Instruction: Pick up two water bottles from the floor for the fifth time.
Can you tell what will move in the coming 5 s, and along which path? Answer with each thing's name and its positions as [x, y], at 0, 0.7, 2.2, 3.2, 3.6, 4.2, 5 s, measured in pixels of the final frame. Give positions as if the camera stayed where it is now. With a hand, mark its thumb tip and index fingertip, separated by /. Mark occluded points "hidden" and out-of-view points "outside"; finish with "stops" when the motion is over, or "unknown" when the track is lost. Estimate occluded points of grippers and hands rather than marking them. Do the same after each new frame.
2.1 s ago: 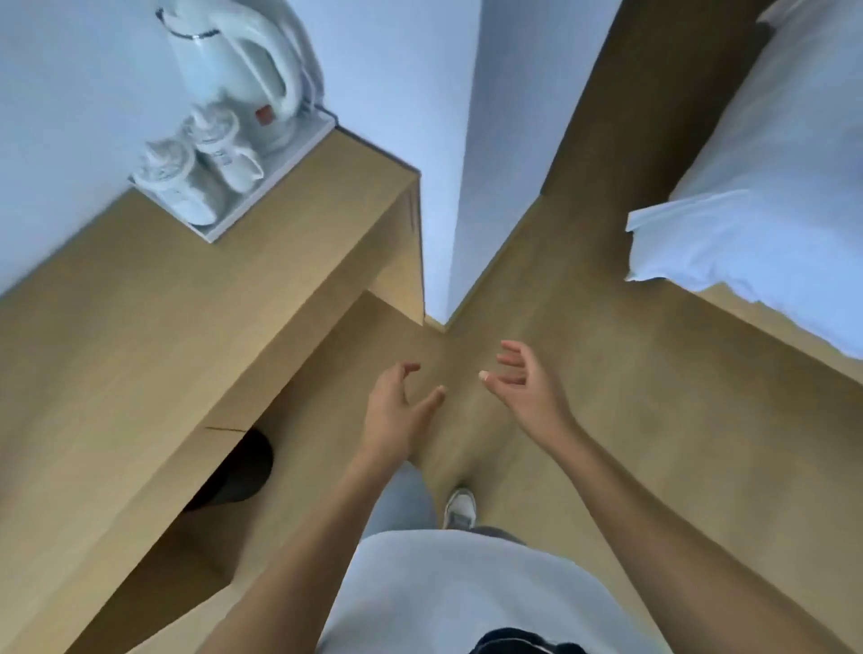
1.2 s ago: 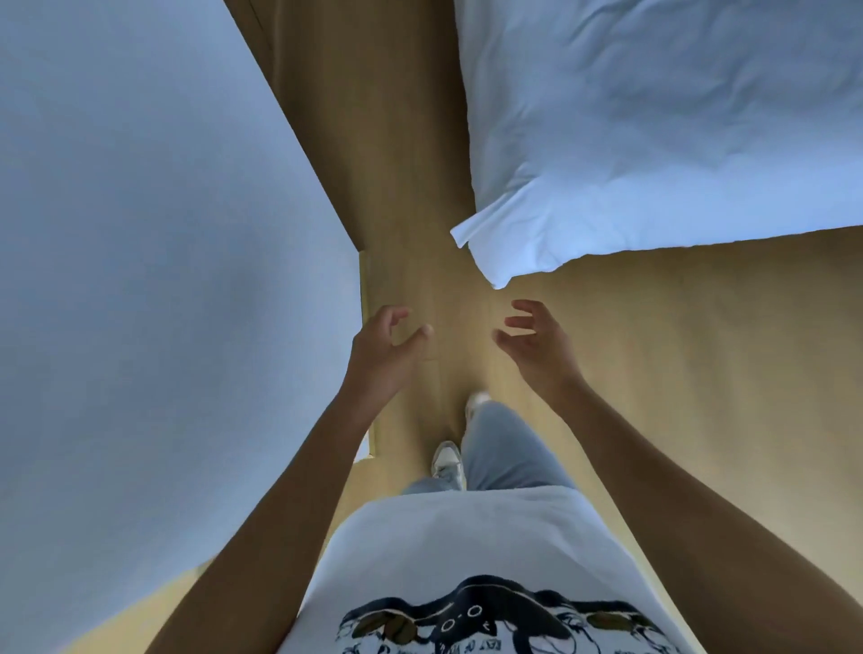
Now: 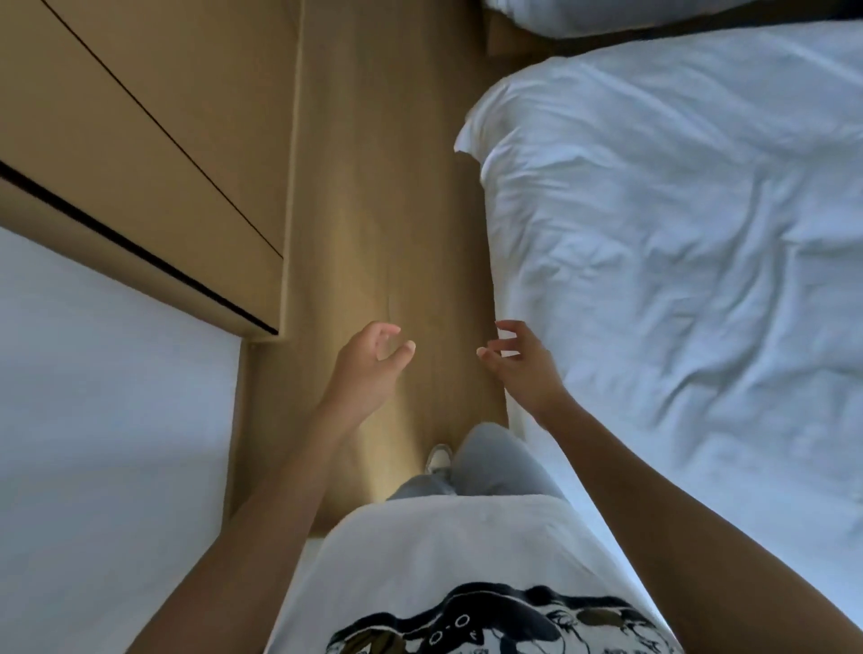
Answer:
left hand: [412, 341]/[405, 328] [464, 45]/[458, 45] outside outside outside [797, 0]/outside [730, 66]/[741, 62]
right hand: [479, 343]/[495, 321] [510, 59]/[523, 54] outside outside outside [800, 48]/[809, 63] [730, 120]/[739, 130]

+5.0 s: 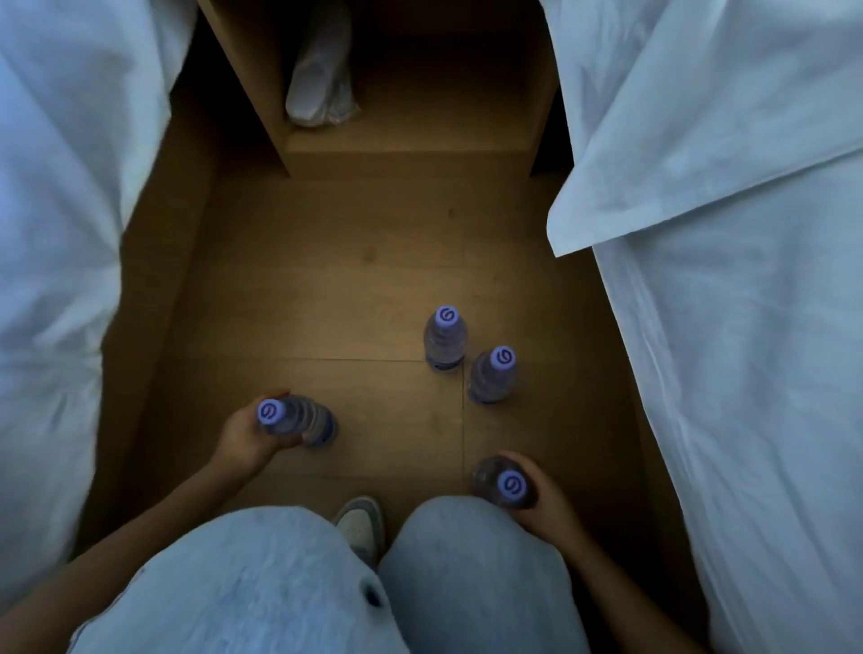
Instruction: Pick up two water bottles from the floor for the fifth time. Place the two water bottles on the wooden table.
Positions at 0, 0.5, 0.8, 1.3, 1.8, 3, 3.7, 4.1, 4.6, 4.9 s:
small water bottle with purple cap: [299, 419] [305, 373] [198, 294] hidden hidden hidden hidden hidden hidden hidden
small water bottle with purple cap: [500, 483] [466, 416] [489, 366] hidden hidden hidden hidden hidden hidden hidden
left hand: [298, 444]/[287, 401] [311, 398]/[302, 350] [184, 346]/[203, 187] unknown
right hand: [499, 511]/[512, 468] [437, 445]/[460, 379] [394, 440]/[496, 274] unknown

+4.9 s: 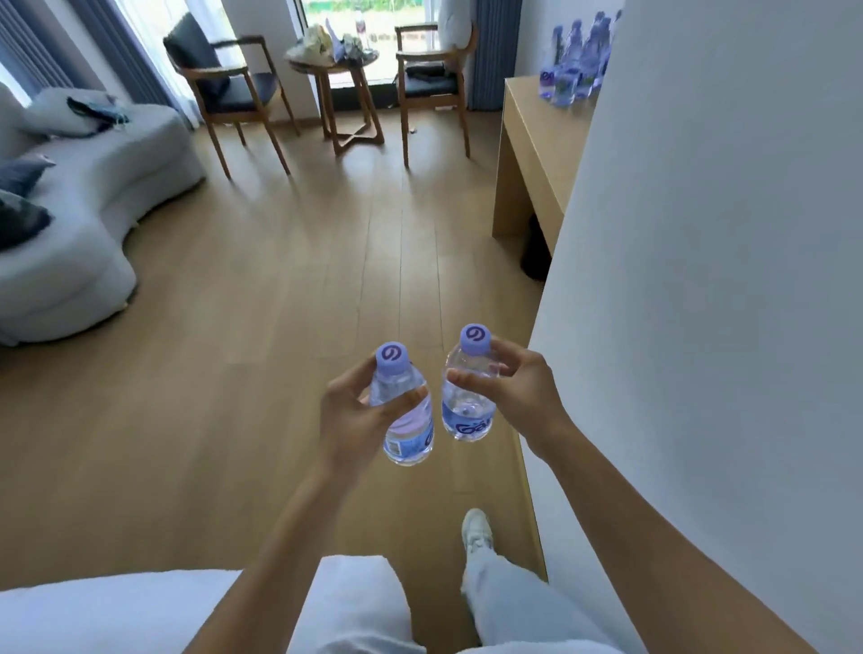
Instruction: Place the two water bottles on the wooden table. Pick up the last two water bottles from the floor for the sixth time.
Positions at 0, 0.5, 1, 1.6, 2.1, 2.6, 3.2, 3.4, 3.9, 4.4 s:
small water bottle with purple cap: [402, 407] [403, 192] [436, 95] [524, 59] [559, 68] [563, 76] [561, 76] [561, 76] [561, 76] hidden
small water bottle with purple cap: [471, 384] [457, 184] [472, 101] [549, 61] [591, 68] [592, 79] [591, 79] [591, 79] [591, 79] hidden
left hand: [424, 394]/[416, 367] [417, 168]/[410, 153] [446, 78]/[443, 61] [535, 47]/[532, 33] [566, 62]/[562, 46] [569, 68]/[570, 56] [553, 62]/[558, 53] [543, 59]/[552, 56] [492, 110]/[501, 116] [440, 228]/[449, 241]
right hand: [449, 374]/[460, 341] [441, 163]/[451, 152] [461, 83]/[470, 77] [540, 47]/[550, 39] [581, 51]/[599, 49] [581, 61]/[604, 60] [576, 63]/[608, 66] [560, 66]/[586, 75] [496, 138]/[505, 152] [415, 264]/[420, 282]

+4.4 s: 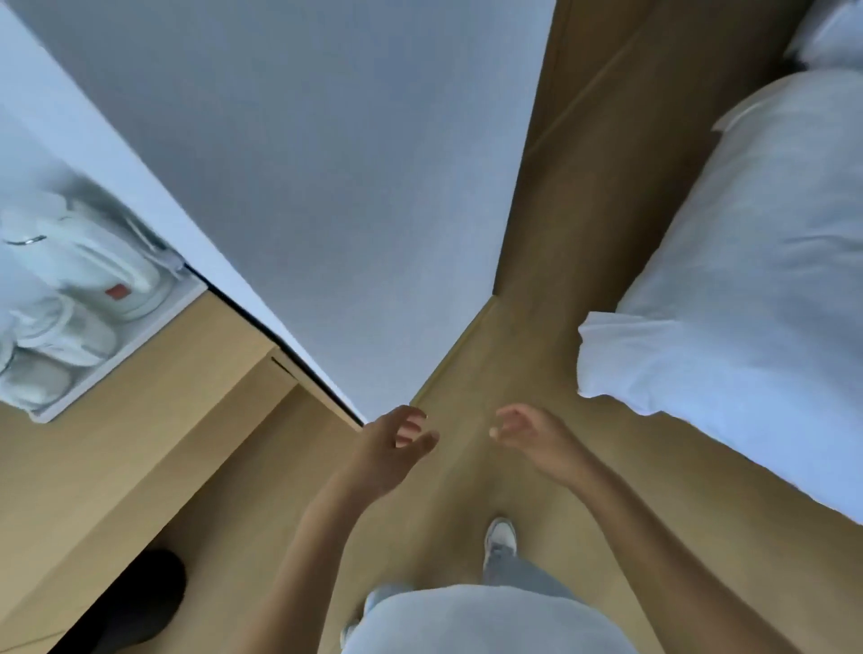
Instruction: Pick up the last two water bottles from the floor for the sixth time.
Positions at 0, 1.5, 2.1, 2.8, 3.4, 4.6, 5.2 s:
left hand: [434, 426]/[429, 414] [673, 20]/[664, 30] outside outside outside outside outside
right hand: [490, 431]/[494, 417] [700, 48]/[703, 60] outside outside outside outside outside

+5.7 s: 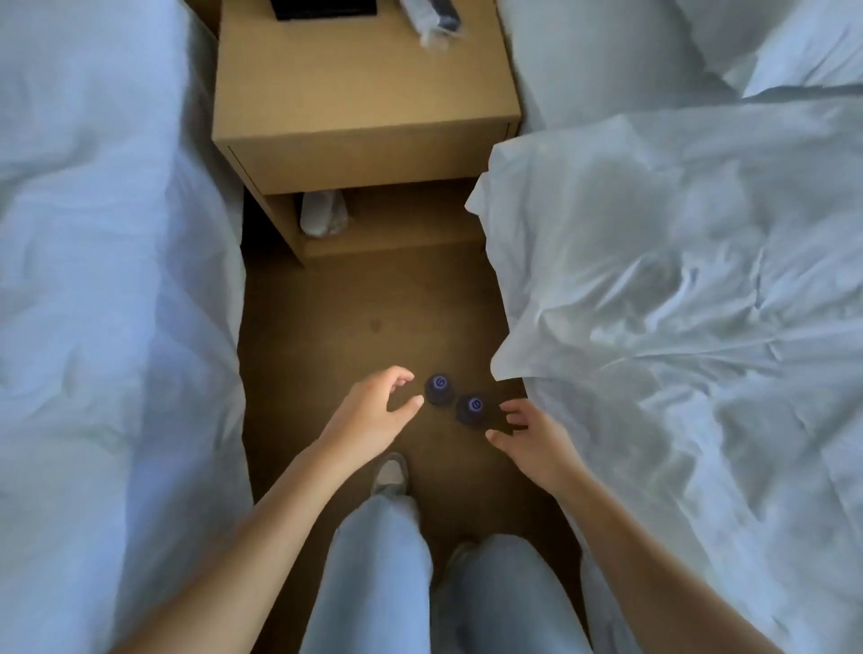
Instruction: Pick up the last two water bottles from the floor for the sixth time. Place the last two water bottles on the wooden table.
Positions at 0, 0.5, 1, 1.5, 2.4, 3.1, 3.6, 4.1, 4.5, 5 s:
small water bottle with purple cap: [438, 388] [438, 388] [433, 381] [420, 336] hidden hidden hidden hidden hidden hidden
small water bottle with purple cap: [471, 409] [471, 409] [475, 393] [498, 372] hidden hidden hidden hidden hidden hidden
left hand: [422, 396]/[415, 373] [429, 406]/[432, 359] [434, 400]/[436, 369] [444, 376]/[440, 302] unknown
right hand: [485, 427]/[498, 403] [461, 427]/[475, 393] [461, 410]/[474, 381] [474, 400]/[506, 357] unknown

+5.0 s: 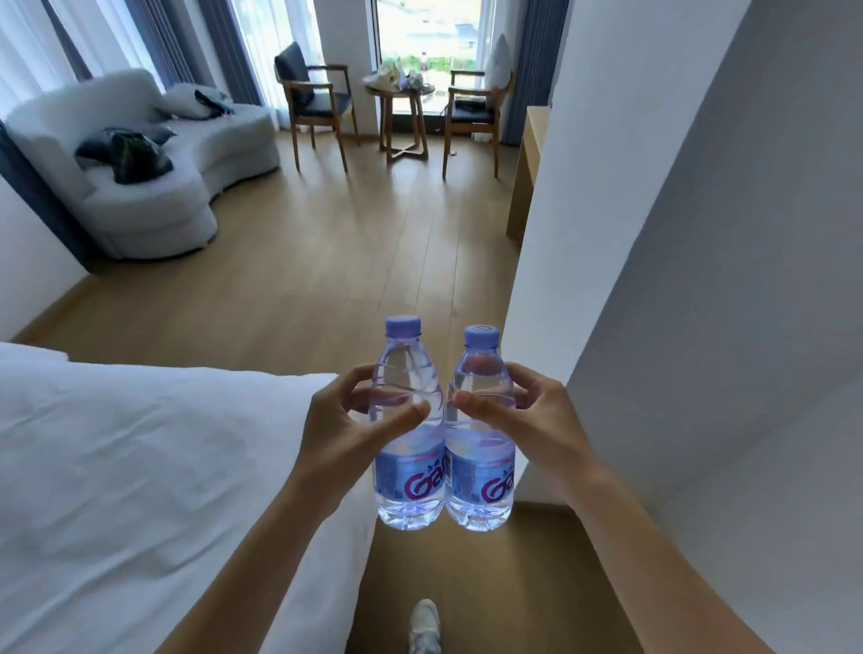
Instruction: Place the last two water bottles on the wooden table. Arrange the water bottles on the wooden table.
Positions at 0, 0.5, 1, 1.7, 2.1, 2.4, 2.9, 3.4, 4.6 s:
small water bottle with purple cap: [407, 426] [388, 219] [416, 135] [494, 96] [539, 93] [559, 98] [570, 106] stops
small water bottle with purple cap: [480, 430] [426, 209] [444, 128] [513, 94] [556, 90] [574, 93] [585, 102] stops
left hand: [422, 408]/[406, 370] [404, 210]/[382, 193] [426, 127]/[414, 114] [498, 95]/[496, 83] [542, 92]/[541, 84] [560, 98]/[561, 90] [569, 105]/[570, 99] [570, 103]/[575, 96] [569, 96]/[573, 92]
right hand: [459, 398]/[464, 369] [412, 200]/[419, 188] [433, 122]/[443, 114] [504, 86]/[519, 85] [546, 85]/[562, 85] [566, 85]/[581, 90] [578, 96]/[591, 99] [576, 106]/[593, 98] [583, 91]/[597, 93]

